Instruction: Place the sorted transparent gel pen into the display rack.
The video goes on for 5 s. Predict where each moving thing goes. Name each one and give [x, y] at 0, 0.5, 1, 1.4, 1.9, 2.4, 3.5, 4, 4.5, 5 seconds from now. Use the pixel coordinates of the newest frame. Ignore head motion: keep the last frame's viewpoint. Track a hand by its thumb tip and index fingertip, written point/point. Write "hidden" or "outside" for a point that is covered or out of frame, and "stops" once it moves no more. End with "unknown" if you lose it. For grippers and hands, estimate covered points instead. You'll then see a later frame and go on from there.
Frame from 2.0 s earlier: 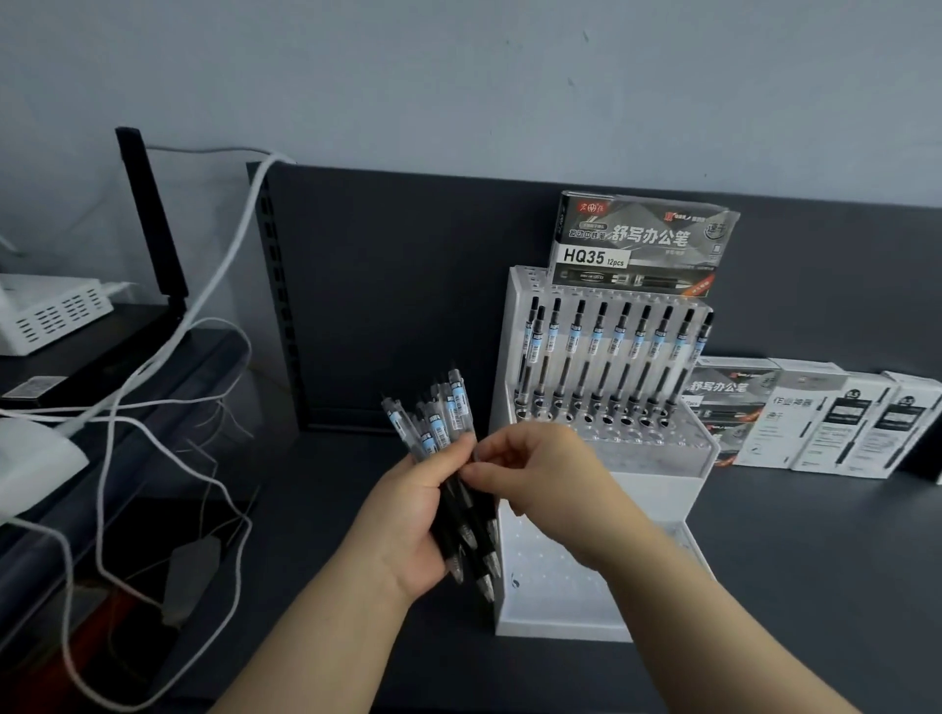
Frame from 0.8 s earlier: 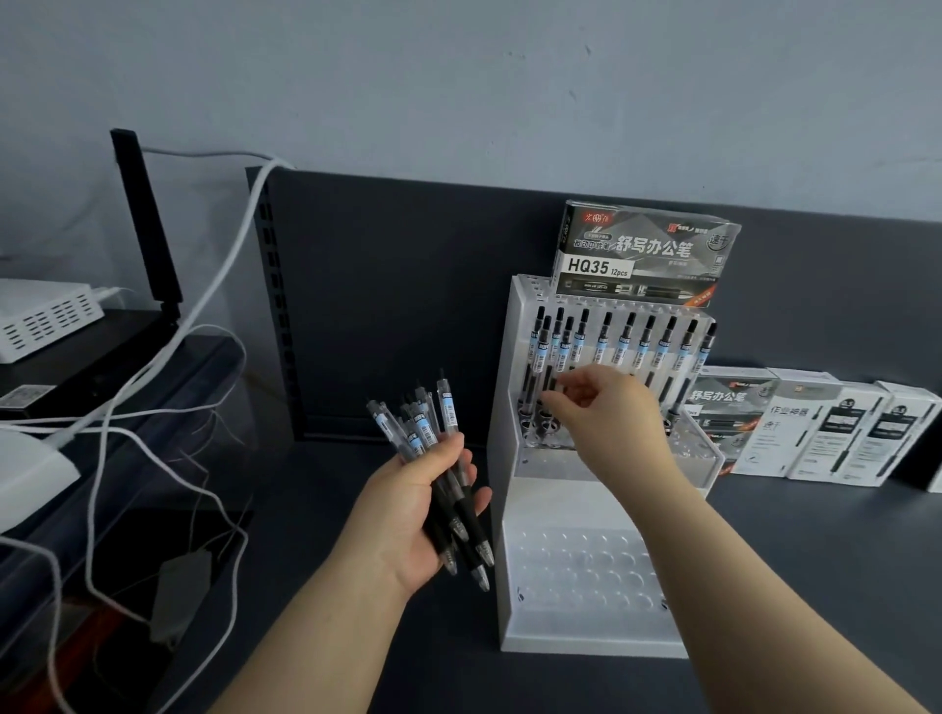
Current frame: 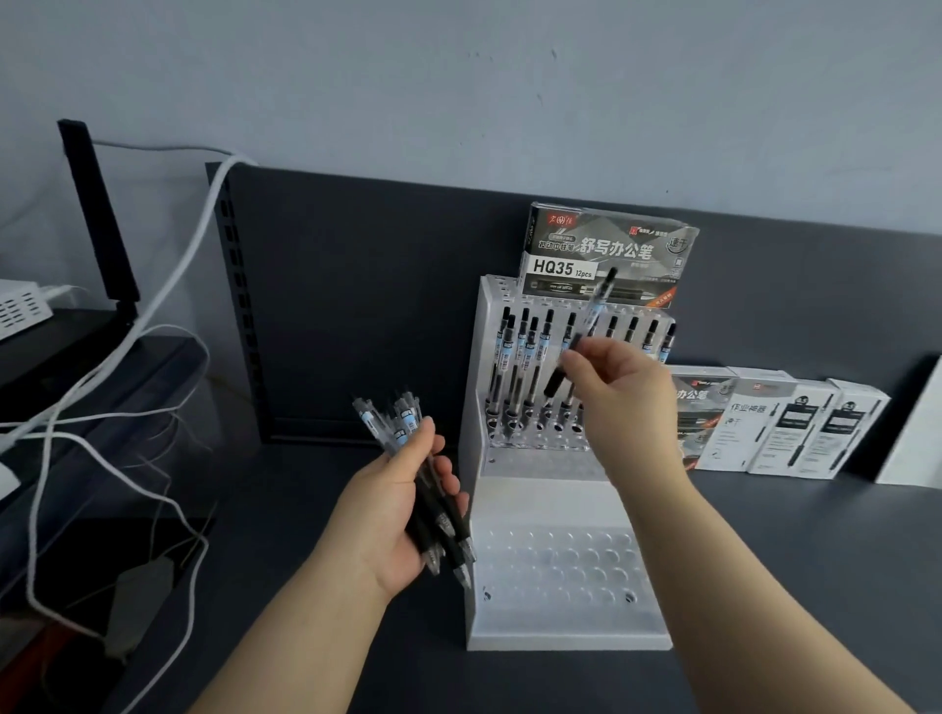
bunch of transparent gel pens: [417, 478] [419, 492] [427, 477] [436, 476] [440, 461] [462, 457] [526, 489] [493, 493] [478, 505] [492, 512]
transparent gel pen: [581, 333] [565, 348] [543, 375] [546, 373] hidden hidden hidden hidden hidden hidden
transparent gel pen: hidden hidden hidden [469, 455] [595, 340] [561, 373] hidden hidden hidden hidden
transparent gel pen: hidden hidden hidden hidden hidden hidden [595, 423] [610, 357] [580, 377] [593, 378]
left hand: [441, 419]/[454, 440] [446, 455]/[455, 445] [457, 435]/[463, 425] [472, 431]/[482, 418] [470, 412]/[480, 406] [478, 412]/[484, 411] [552, 432]/[558, 431] [497, 417]/[501, 443] [442, 424]/[488, 449] [477, 432]/[506, 446]
right hand: [567, 349]/[562, 344] [555, 358]/[552, 359] [538, 393]/[540, 397] [465, 451]/[458, 455] [582, 354]/[578, 350] [559, 395]/[558, 405] [587, 433]/[589, 456] [594, 373]/[599, 375] [570, 399]/[583, 408] [578, 402]/[592, 398]

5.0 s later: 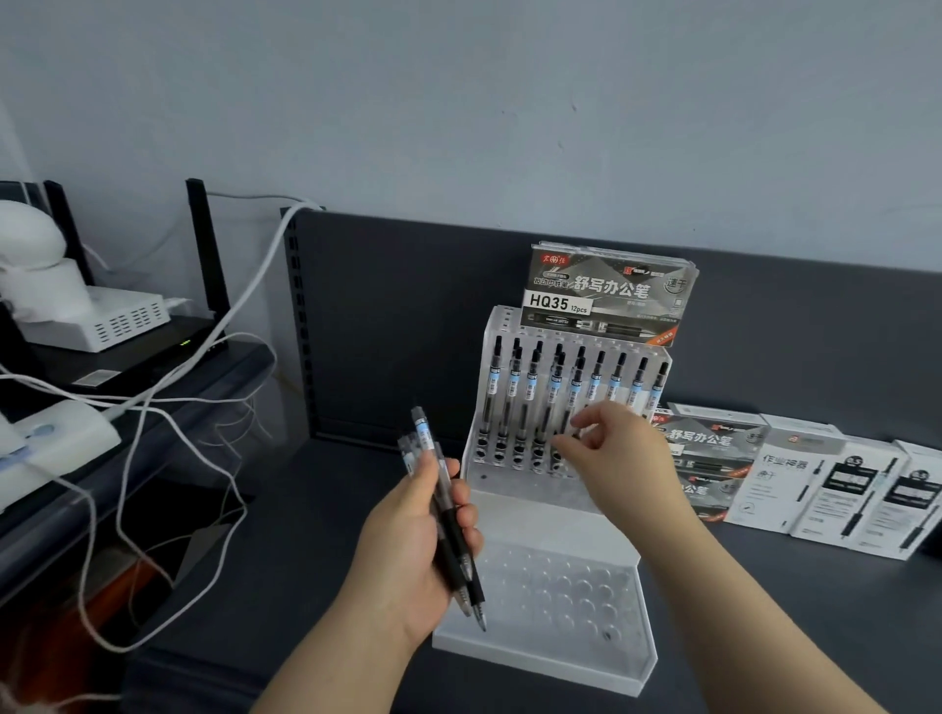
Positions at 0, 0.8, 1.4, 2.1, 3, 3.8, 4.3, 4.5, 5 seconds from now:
bunch of transparent gel pens: [443, 515] [487, 504] [492, 469] [515, 453] [521, 476] hidden hidden hidden hidden
transparent gel pen: hidden [617, 377] [590, 411] hidden hidden hidden hidden hidden hidden
transparent gel pen: hidden hidden hidden hidden hidden [554, 460] [553, 458] [562, 454] [584, 436]
left hand: [438, 443]/[467, 460] [490, 444]/[508, 450] [492, 412]/[511, 417] [526, 397]/[554, 396] [534, 416]/[546, 440] [563, 414]/[595, 417] [549, 413]/[563, 429] [560, 408]/[572, 421] [583, 395]/[599, 396]
right hand: [554, 429]/[569, 426] [600, 393]/[601, 391] [584, 431]/[580, 434] [602, 423]/[602, 422] [604, 426]/[601, 434] [628, 426]/[623, 425] [627, 422]/[626, 408] [624, 427]/[618, 421] [636, 436]/[656, 437]

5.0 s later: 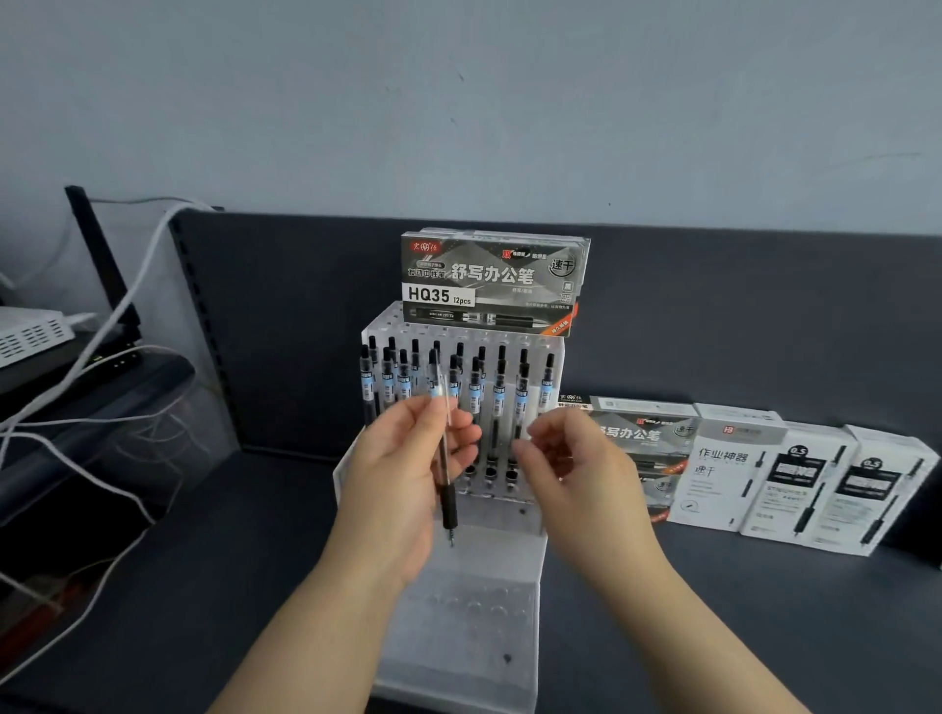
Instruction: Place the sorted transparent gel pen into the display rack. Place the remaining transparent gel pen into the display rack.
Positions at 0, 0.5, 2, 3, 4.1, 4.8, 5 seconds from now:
transparent gel pen: [443, 446] [535, 437] hidden hidden hidden hidden hidden
left hand: [443, 399]/[461, 400] [520, 431]/[522, 415] [731, 596]/[693, 533] outside outside outside outside
right hand: [511, 442]/[524, 444] [524, 454]/[527, 455] outside/[919, 692] unknown

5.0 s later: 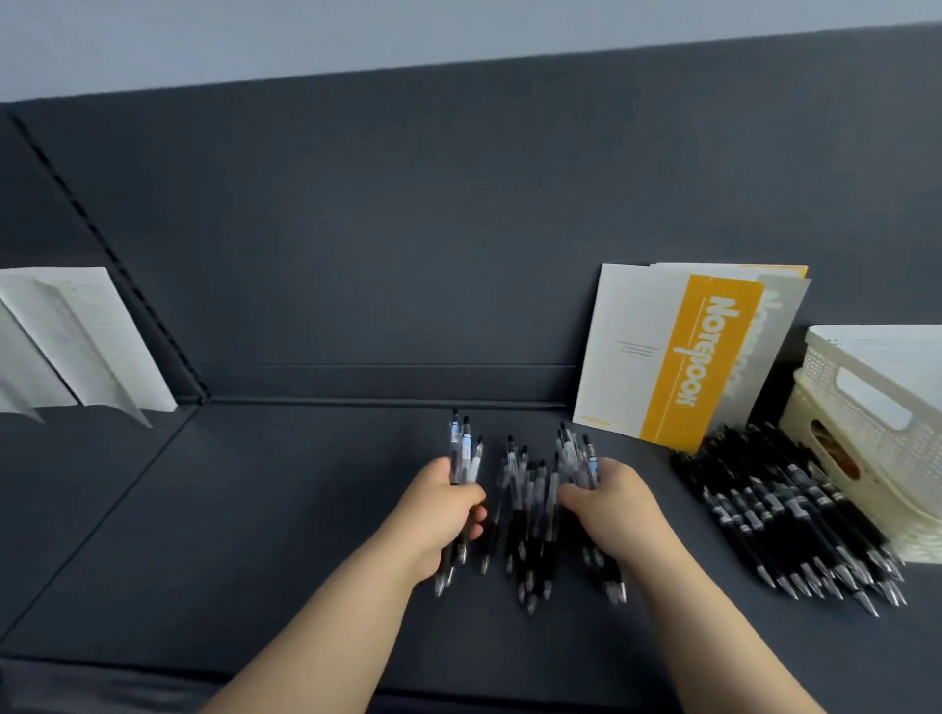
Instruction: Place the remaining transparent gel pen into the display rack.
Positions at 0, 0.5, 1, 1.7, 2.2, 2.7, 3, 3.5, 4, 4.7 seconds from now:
bunch of transparent gel pens: [523, 508] [383, 519] outside outside outside outside outside outside outside outside
left hand: [474, 494]/[481, 483] [368, 511]/[382, 485] outside outside outside outside outside outside outside outside
right hand: [561, 485]/[591, 491] [359, 503]/[354, 501] outside outside outside outside outside outside outside outside

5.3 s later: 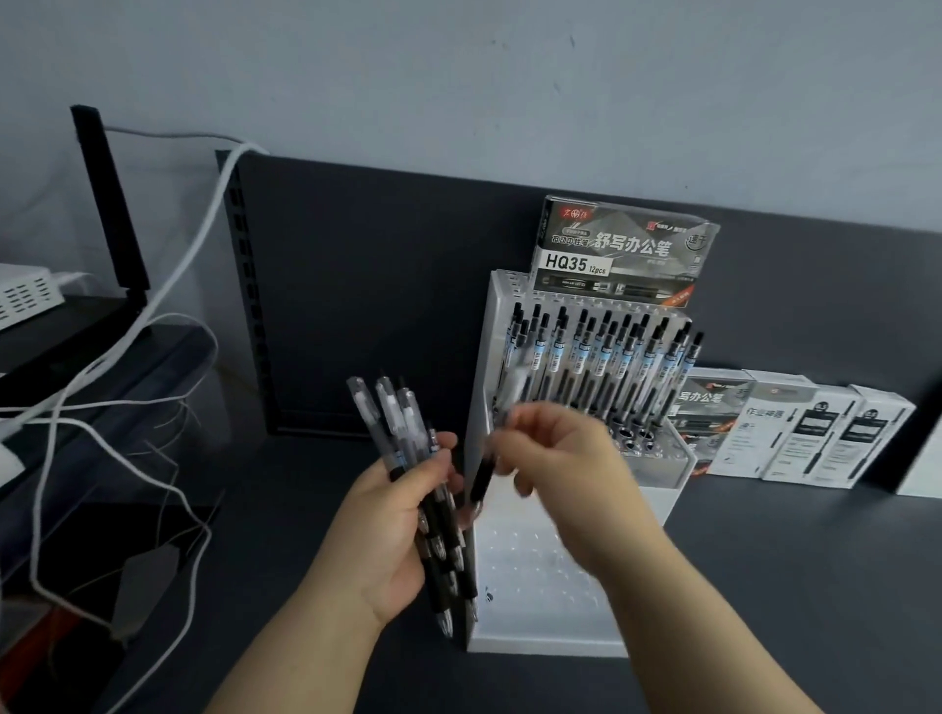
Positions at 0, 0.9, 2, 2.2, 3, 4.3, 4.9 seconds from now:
bunch of transparent gel pens: [418, 498] [407, 475] [424, 487] [425, 492] [446, 476] [456, 472] [470, 472]
transparent gel pen: [502, 427] [537, 383] [532, 382] [532, 382] hidden hidden hidden
transparent gel pen: hidden hidden hidden hidden hidden [575, 410] [597, 383]
left hand: [452, 455]/[467, 438] [440, 429]/[447, 421] [455, 438]/[465, 442] [459, 443]/[475, 441] [478, 431]/[497, 419] [491, 436]/[516, 432] [486, 425]/[514, 445]
right hand: [489, 440]/[486, 440] [527, 395]/[543, 384] [546, 391]/[546, 387] [547, 393]/[549, 396] [595, 363]/[597, 367] [557, 418]/[556, 422] [588, 395]/[591, 405]

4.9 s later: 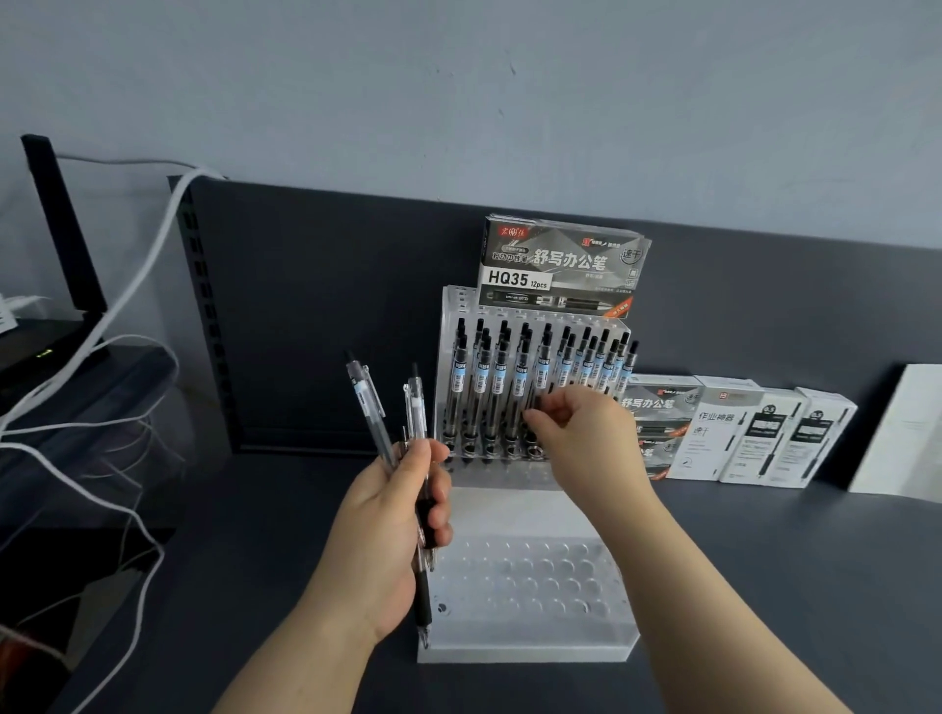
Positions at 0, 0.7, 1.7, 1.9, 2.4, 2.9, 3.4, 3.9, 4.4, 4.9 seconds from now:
bunch of transparent gel pens: [408, 483] [438, 483] [475, 462] [483, 457] hidden hidden hidden hidden hidden hidden
transparent gel pen: hidden [466, 457] [562, 397] [565, 400] [604, 390] hidden hidden hidden hidden hidden
transparent gel pen: hidden hidden hidden hidden [547, 449] [609, 371] [601, 370] [586, 397] [603, 398] hidden
transparent gel pen: hidden hidden hidden hidden [522, 455] [516, 421] [517, 431] [514, 439] [549, 442] [647, 370]
left hand: [423, 437]/[452, 455] [466, 433]/[497, 442] [489, 429]/[517, 427] [496, 425]/[524, 418] [543, 420]/[568, 408] [535, 424]/[528, 467] [515, 445]/[539, 470] [516, 449]/[535, 467] [546, 457]/[567, 464] [563, 475]/[561, 446]
right hand: [532, 405]/[535, 414] [476, 462]/[459, 466] [555, 415]/[559, 426] [557, 417]/[567, 433] [550, 500]/[544, 507] [601, 382]/[592, 367] [594, 382]/[584, 371] [580, 411]/[576, 425] [584, 423]/[587, 433] [636, 373]/[628, 373]

